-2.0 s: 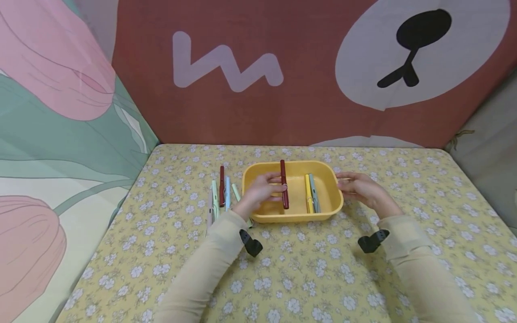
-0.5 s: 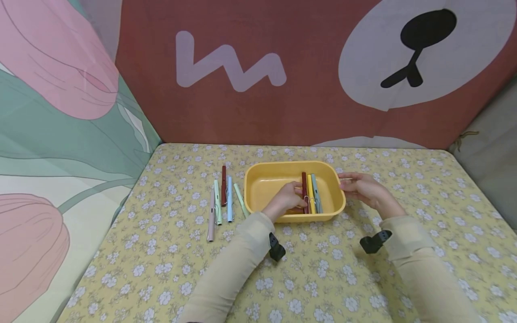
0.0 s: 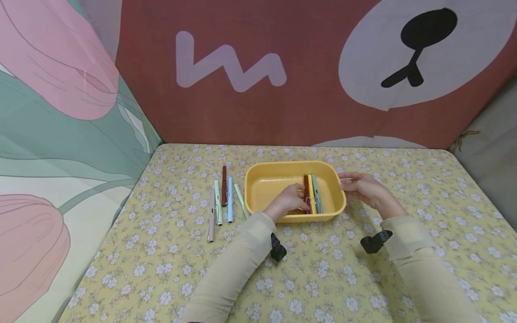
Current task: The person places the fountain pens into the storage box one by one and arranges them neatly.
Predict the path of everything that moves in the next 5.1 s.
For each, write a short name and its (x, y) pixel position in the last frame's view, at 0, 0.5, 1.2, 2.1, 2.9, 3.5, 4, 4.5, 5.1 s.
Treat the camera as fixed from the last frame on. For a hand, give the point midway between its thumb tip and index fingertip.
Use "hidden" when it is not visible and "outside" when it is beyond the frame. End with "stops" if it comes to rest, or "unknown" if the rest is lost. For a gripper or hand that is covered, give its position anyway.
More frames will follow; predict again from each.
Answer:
left hand: (310, 198) (311, 198) (308, 193) (288, 172) (260, 168) (239, 168) (224, 177) (214, 187) (214, 195)

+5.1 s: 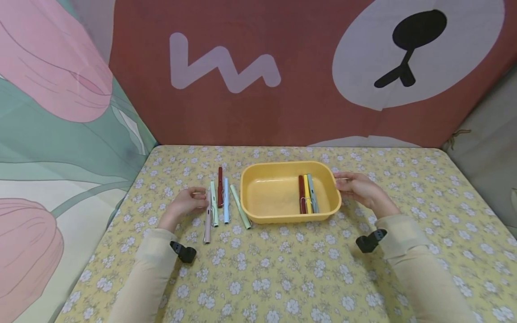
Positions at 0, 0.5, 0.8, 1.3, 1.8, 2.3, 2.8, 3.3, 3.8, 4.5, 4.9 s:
pale pink fountain pen: (208, 222) (208, 222) (208, 219) (208, 217) (209, 215) (206, 214) (204, 202) (218, 184) (238, 178) (261, 179) (272, 181)
left hand: (210, 196) (211, 198) (212, 198) (212, 200) (211, 198) (208, 197) (204, 186) (217, 171) (237, 163) (263, 164) (275, 167)

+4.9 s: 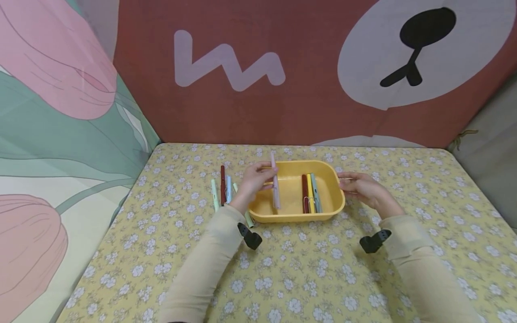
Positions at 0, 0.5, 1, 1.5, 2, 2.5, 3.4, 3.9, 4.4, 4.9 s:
pale pink fountain pen: (275, 180) (288, 186) (293, 189) (296, 190) stops
left hand: (279, 166) (293, 172) (299, 178) (301, 187) (303, 195) (303, 198) (303, 196) (300, 194) (293, 182) (264, 170)

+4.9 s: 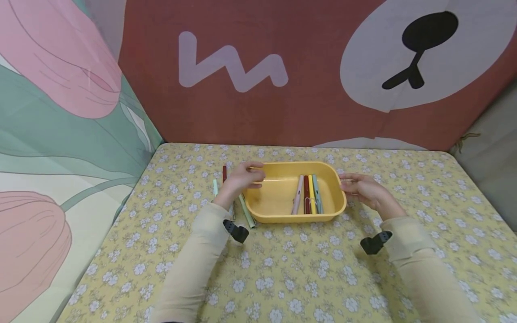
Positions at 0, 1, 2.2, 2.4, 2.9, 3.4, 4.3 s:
left hand: (266, 170) (220, 177) (219, 189) (219, 188) (219, 189) (217, 189) (214, 174)

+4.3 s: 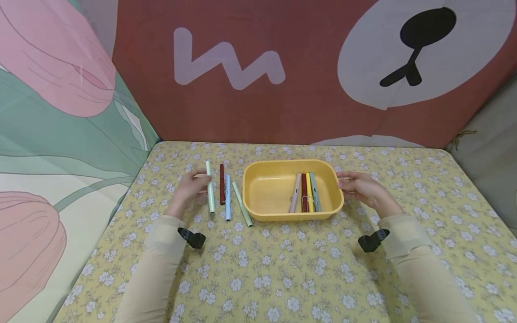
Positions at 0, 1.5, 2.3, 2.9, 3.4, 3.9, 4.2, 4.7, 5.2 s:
mint green fountain pen: (210, 187) (264, 174) (278, 183) (281, 189) (284, 191) (286, 193) (287, 194) (290, 193) (293, 193)
left hand: (211, 173) (268, 163) (282, 175) (285, 183) (288, 187) (290, 194) (290, 196) (293, 195) (296, 195)

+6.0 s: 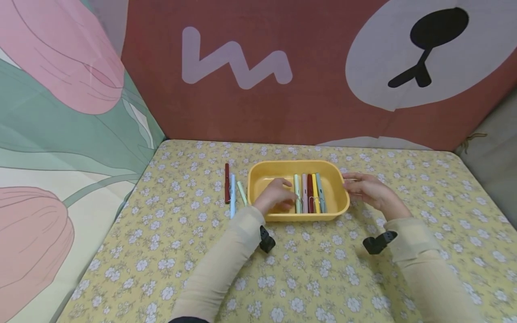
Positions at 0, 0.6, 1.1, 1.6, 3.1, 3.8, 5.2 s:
dark red fountain pen: (227, 183) (227, 183) (227, 183) (227, 183) (227, 183) (227, 183) (230, 162)
left hand: (297, 192) (282, 170) (251, 160) (232, 164) (229, 182) (229, 183) (232, 162)

